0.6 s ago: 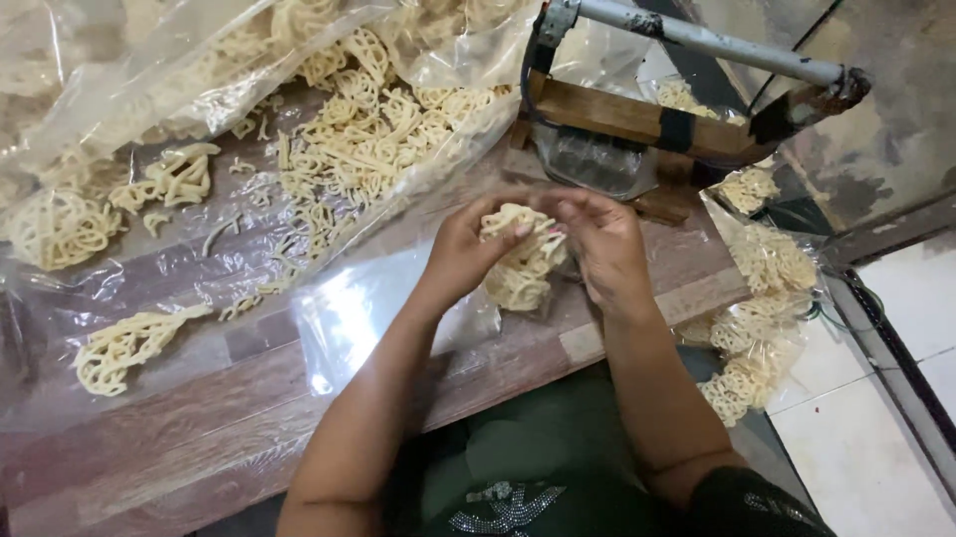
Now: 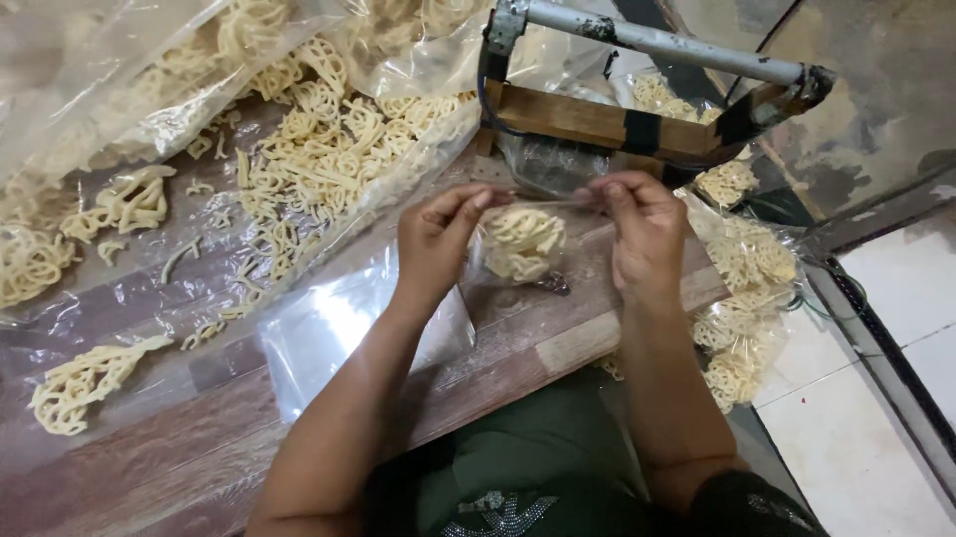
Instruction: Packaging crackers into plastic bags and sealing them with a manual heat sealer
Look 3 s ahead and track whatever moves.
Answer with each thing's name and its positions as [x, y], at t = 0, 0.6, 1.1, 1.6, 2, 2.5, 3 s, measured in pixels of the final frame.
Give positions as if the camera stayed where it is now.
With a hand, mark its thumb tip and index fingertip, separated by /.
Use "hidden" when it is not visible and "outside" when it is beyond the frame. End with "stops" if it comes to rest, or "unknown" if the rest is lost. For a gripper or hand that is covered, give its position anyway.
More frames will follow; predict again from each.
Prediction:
small clear plastic bag of crackers: [524, 243] [579, 173] [597, 148] [599, 198] [601, 263] [773, 271] [734, 243]
left hand: [486, 197]/[498, 191] [554, 122]/[555, 121] [570, 42]/[573, 48] [588, 136]/[582, 138] [562, 185]/[563, 182] [688, 346]/[689, 304] [543, 295]/[551, 263]
right hand: [615, 185]/[606, 179] [670, 139]/[666, 134] [703, 76]/[696, 78] [695, 150]/[738, 128] [653, 254]/[672, 215] [773, 265]/[797, 266] [762, 255]/[775, 248]

